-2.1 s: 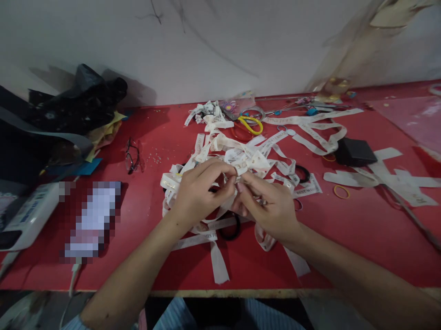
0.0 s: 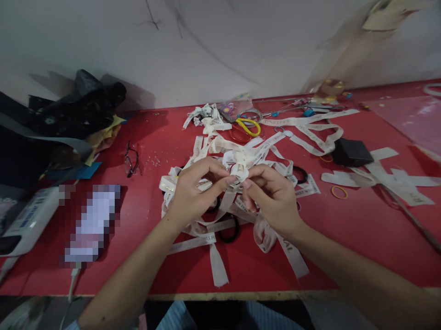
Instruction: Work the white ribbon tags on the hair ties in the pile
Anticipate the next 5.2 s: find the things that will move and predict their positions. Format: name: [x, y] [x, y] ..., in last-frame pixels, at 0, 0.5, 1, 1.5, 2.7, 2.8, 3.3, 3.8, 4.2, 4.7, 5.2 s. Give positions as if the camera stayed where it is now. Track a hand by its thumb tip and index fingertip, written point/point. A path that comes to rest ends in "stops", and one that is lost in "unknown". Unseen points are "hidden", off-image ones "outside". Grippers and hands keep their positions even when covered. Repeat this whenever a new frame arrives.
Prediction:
hair tie with white ribbon bow: [240, 171] [238, 174] [236, 176] [232, 174] [231, 174] [232, 174] [239, 174] [243, 173] [243, 176] [237, 181] [234, 183]
left hand: [235, 180]/[229, 180] [231, 177]/[224, 176] [232, 174]/[223, 179] [223, 167]/[218, 178] [221, 164]/[217, 177] [223, 166]/[219, 179] [235, 182]/[230, 191] [234, 176]/[232, 186] [240, 188]/[235, 190] [231, 173]/[230, 174] [230, 175]/[227, 168]
right hand: [242, 179]/[245, 183] [243, 181]/[250, 185] [241, 188]/[246, 192] [245, 174]/[243, 173] [239, 172]/[246, 193] [245, 169]/[243, 187] [246, 170]/[247, 167] [250, 166]/[251, 163] [249, 168]/[250, 166] [245, 171]/[245, 169] [243, 174]/[242, 172]

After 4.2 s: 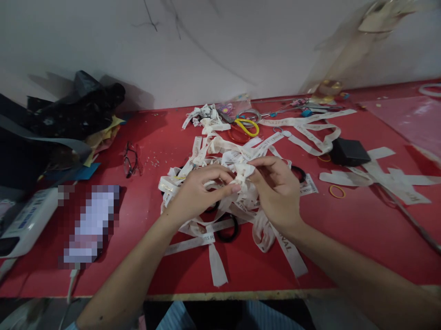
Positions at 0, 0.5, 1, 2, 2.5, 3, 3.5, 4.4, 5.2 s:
hair tie with white ribbon bow: [242, 176] [235, 181] [233, 183] [235, 186] [238, 187] [238, 185] [238, 183] [246, 177] [246, 174]
left hand: [239, 187]/[233, 190] [230, 172]/[229, 174] [229, 175]/[226, 168] [229, 180]/[234, 178] [227, 178]/[230, 179] [230, 173]/[230, 170] [229, 169]/[227, 177] [243, 192]/[238, 189] [237, 186]/[237, 185]
right hand: [248, 167]/[249, 165] [243, 171]/[244, 169] [241, 174]/[241, 172] [234, 178]/[227, 170] [234, 176]/[223, 166] [235, 175]/[227, 164] [239, 171]/[231, 164] [247, 164]/[243, 161] [243, 168]/[238, 166]

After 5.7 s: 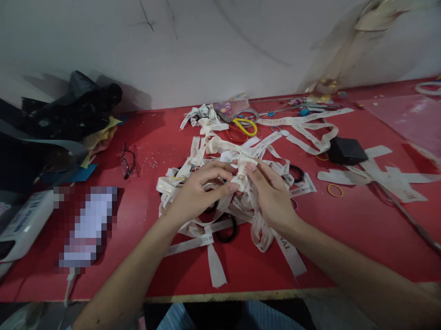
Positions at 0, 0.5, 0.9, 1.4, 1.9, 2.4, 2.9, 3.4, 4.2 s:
hair tie with white ribbon bow: [243, 174] [231, 182] [226, 184] [229, 180] [234, 181] [234, 181] [235, 181] [235, 180] [231, 170]
left hand: [238, 187]/[236, 187] [228, 171]/[227, 173] [226, 170]/[223, 176] [226, 168]/[224, 175] [234, 180]/[230, 182] [232, 177]/[227, 178] [235, 178]/[226, 185] [240, 186]/[233, 190] [232, 176]/[225, 185]
right hand: [247, 162]/[237, 163] [237, 171]/[236, 181] [236, 174]/[231, 185] [239, 170]/[234, 179] [242, 168]/[234, 177] [241, 169]/[237, 179] [242, 169]/[237, 176] [241, 170]/[238, 179] [234, 177]/[230, 171]

